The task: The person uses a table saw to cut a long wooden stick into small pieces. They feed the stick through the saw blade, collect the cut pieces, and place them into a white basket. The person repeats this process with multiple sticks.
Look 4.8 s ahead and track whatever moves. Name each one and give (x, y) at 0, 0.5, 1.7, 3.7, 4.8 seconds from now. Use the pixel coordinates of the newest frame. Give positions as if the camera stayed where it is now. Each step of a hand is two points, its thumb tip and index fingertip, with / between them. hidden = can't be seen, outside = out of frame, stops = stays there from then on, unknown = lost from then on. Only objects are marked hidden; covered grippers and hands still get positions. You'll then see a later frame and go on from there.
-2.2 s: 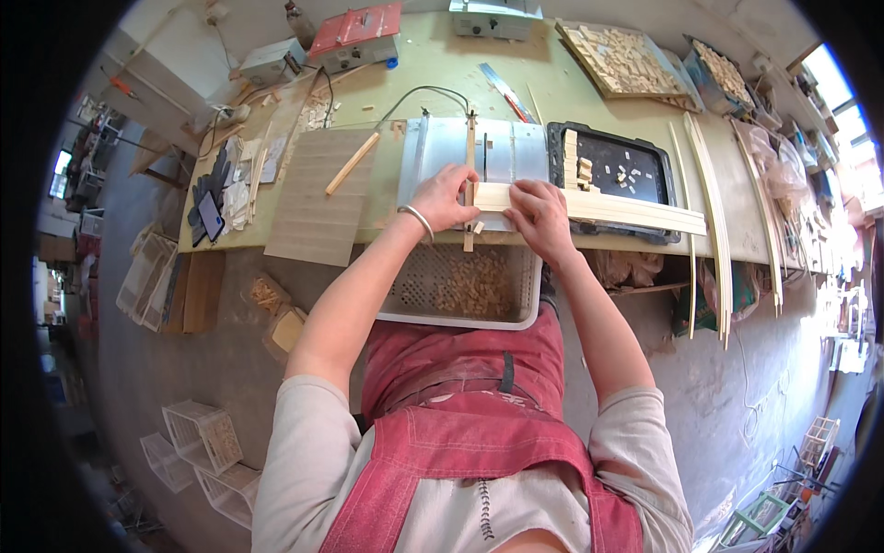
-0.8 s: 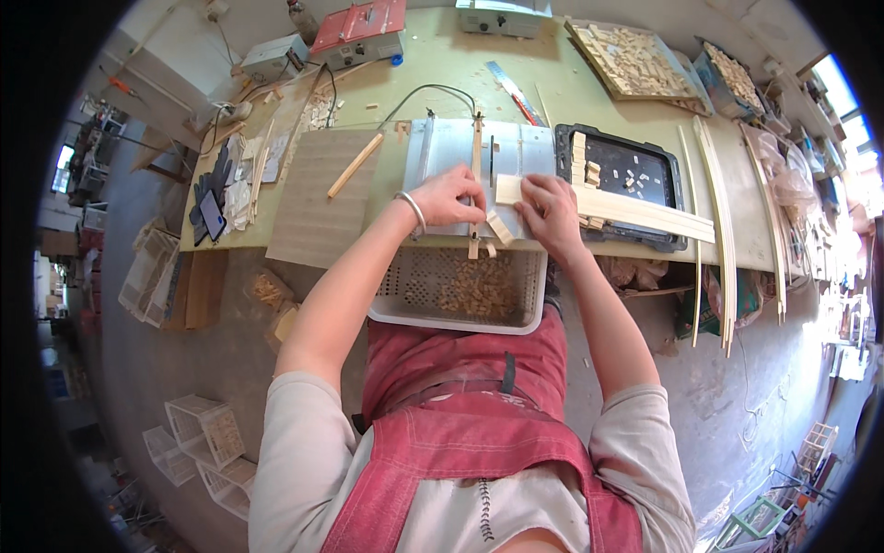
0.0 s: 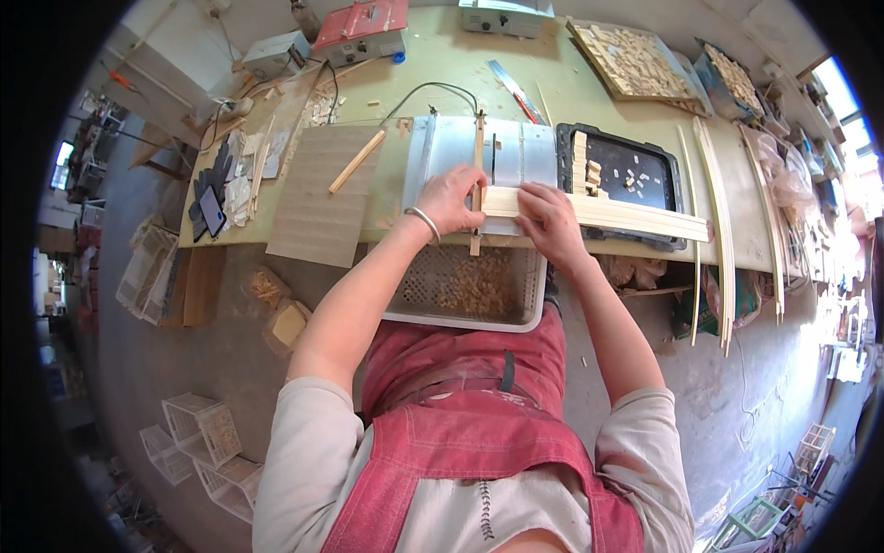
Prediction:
left hand: (480, 212)/(478, 186) (480, 197)/(478, 171) (481, 226)/(477, 210) (480, 217)/(479, 199) (482, 202)/(479, 177)
right hand: (516, 217)/(518, 195) (518, 198)/(520, 179) (517, 226)/(518, 202) (504, 228)/(505, 206) (521, 203)/(524, 183)

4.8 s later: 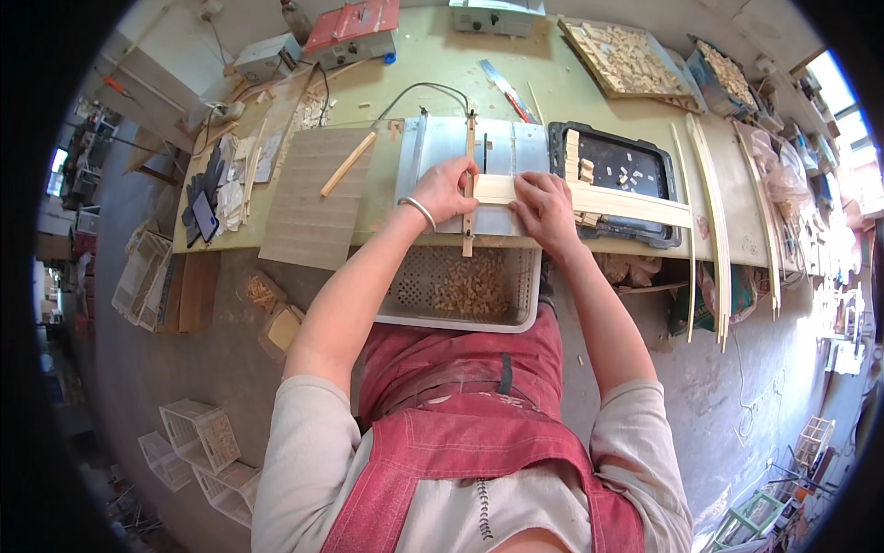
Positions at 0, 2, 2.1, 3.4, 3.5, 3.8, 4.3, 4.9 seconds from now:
bundle of long pale wooden strips: (586, 198) (583, 199) (582, 198) (586, 218) (584, 218) (579, 214) (578, 204) (576, 181)
left hand: (475, 203)/(472, 178) (475, 206)/(471, 178) (475, 202)/(471, 176) (475, 222)/(473, 200) (476, 221)/(473, 196) (476, 220)/(473, 191) (473, 211)/(470, 185) (473, 186)/(470, 160)
right hand: (515, 204)/(517, 184) (503, 208)/(505, 186) (503, 205)/(505, 183) (499, 223)/(503, 200) (496, 224)/(501, 201) (491, 222)/(496, 195) (513, 212)/(521, 187) (513, 185)/(521, 163)

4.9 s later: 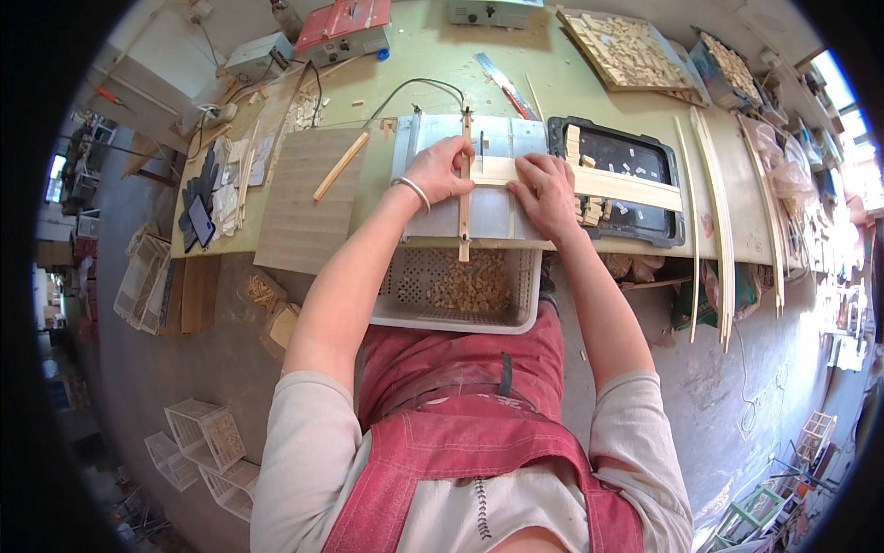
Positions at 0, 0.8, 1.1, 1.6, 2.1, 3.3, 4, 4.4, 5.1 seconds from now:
bundle of long pale wooden strips: (577, 180) (588, 221) (577, 214) (576, 189) (576, 172) (574, 213) (573, 186) (574, 172) (578, 221)
left hand: (471, 185)/(467, 158) (466, 224)/(464, 213) (468, 219)/(466, 190) (472, 195)/(467, 167) (472, 175)/(467, 150) (472, 221)/(467, 193) (470, 193)/(466, 166) (471, 177)/(467, 152) (462, 220)/(464, 211)
right hand: (511, 184)/(519, 161) (514, 229)/(522, 201) (501, 222)/(508, 195) (500, 196)/(508, 173) (501, 177)/(508, 153) (512, 222)/(519, 196) (510, 193)/(516, 170) (511, 177)/(517, 155) (511, 229)/(517, 203)

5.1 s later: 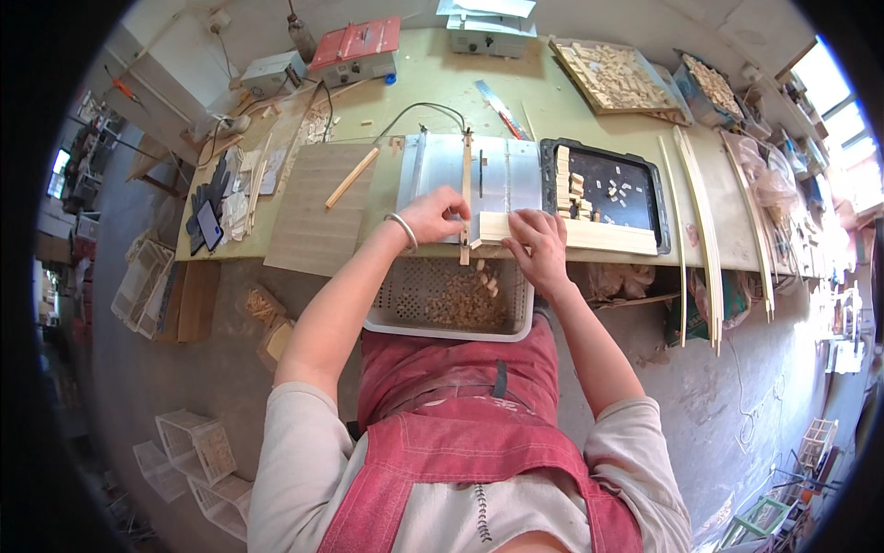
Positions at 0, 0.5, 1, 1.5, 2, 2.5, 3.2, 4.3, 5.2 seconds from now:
bundle of long pale wooden strips: (569, 232) (563, 223) (561, 211) (560, 195) (566, 190) (561, 225) (559, 223) (557, 189) (554, 222)
left hand: (462, 232)/(464, 224) (465, 224)/(467, 208) (472, 219)/(468, 195) (472, 201)/(468, 178) (472, 204)/(468, 179) (473, 231)/(470, 206) (470, 231)/(469, 204) (472, 195)/(468, 171) (471, 228)/(468, 202)
right hand: (507, 240)/(513, 216) (498, 231)/(505, 208) (496, 218)/(502, 197) (496, 202)/(502, 181) (498, 195)/(504, 173) (488, 233)/(497, 208) (507, 231)/(514, 210) (507, 194)/(512, 175) (497, 230)/(502, 208)

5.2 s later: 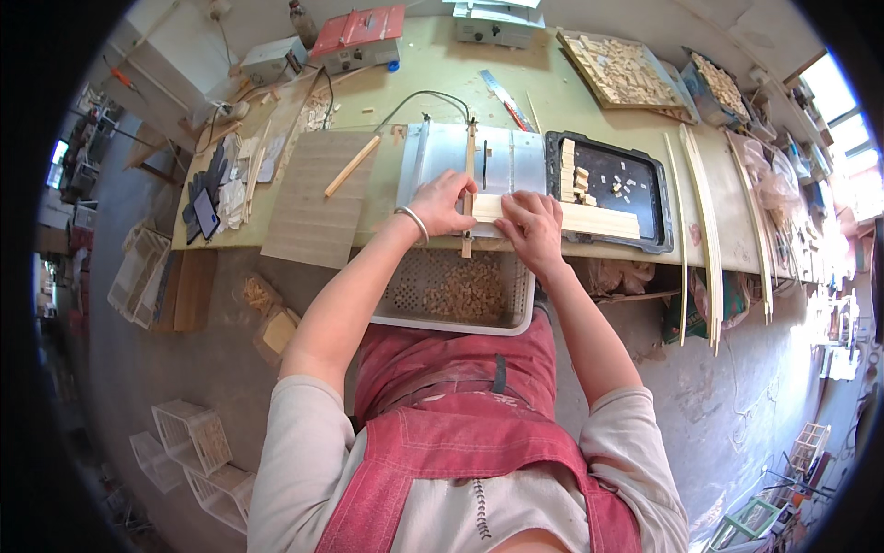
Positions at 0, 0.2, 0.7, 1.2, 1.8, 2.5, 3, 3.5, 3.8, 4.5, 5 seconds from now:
bundle of long pale wooden strips: (557, 216) (556, 208) (555, 185) (566, 195) (554, 216) (553, 202) (552, 183) (563, 200) (553, 217) (548, 191) (554, 177)
left hand: (471, 220)/(469, 193) (472, 213)/(469, 186) (473, 188)/(469, 165) (473, 208)/(470, 184) (476, 221)/(471, 196) (473, 209)/(469, 184) (472, 188)/(469, 164) (469, 217)/(467, 195) (471, 219)/(468, 197) (472, 196)/(470, 170) (472, 190)/(471, 165)
right hand: (498, 222)/(504, 200) (498, 215)/(504, 193) (499, 190)/(504, 170) (504, 195)/(510, 175) (486, 224)/(498, 199) (505, 211)/(511, 189) (506, 189)/(511, 170) (509, 205)/(516, 184) (500, 228)/(504, 205) (495, 198)/(499, 176) (496, 182)/(502, 162)

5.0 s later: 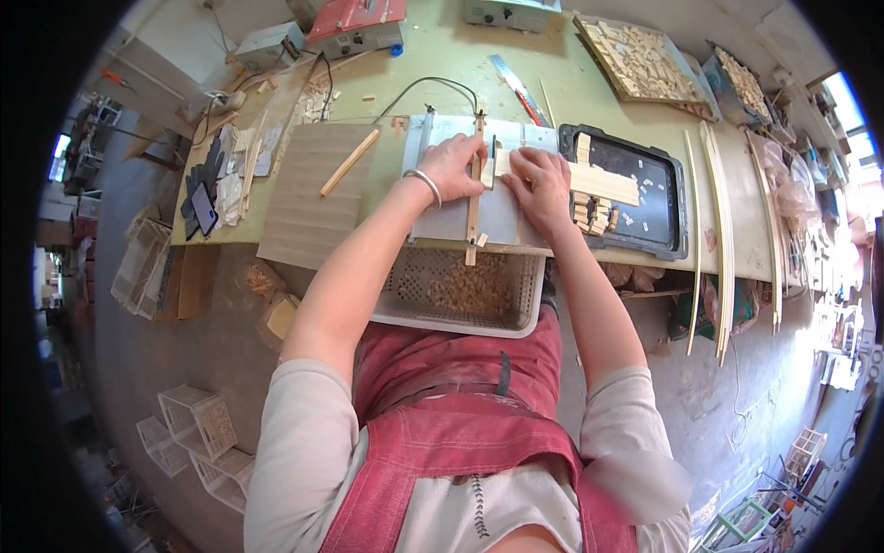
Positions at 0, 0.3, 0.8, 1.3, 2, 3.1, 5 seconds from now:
bundle of long pale wooden strips: (569, 176) (572, 217) (558, 214) (557, 213) (557, 187) (554, 223) (556, 222)
left hand: (480, 186)/(480, 159) (480, 222)/(479, 208) (481, 222)/(480, 192) (480, 219)/(476, 192) (481, 192)/(477, 165) (479, 217)/(476, 196) (478, 223)/(479, 200)
right hand: (507, 178)/(514, 157) (509, 225)/(517, 198) (493, 224)/(504, 197) (521, 224)/(530, 195) (522, 198)/(530, 171) (514, 234)/(520, 204) (508, 232)/(515, 203)

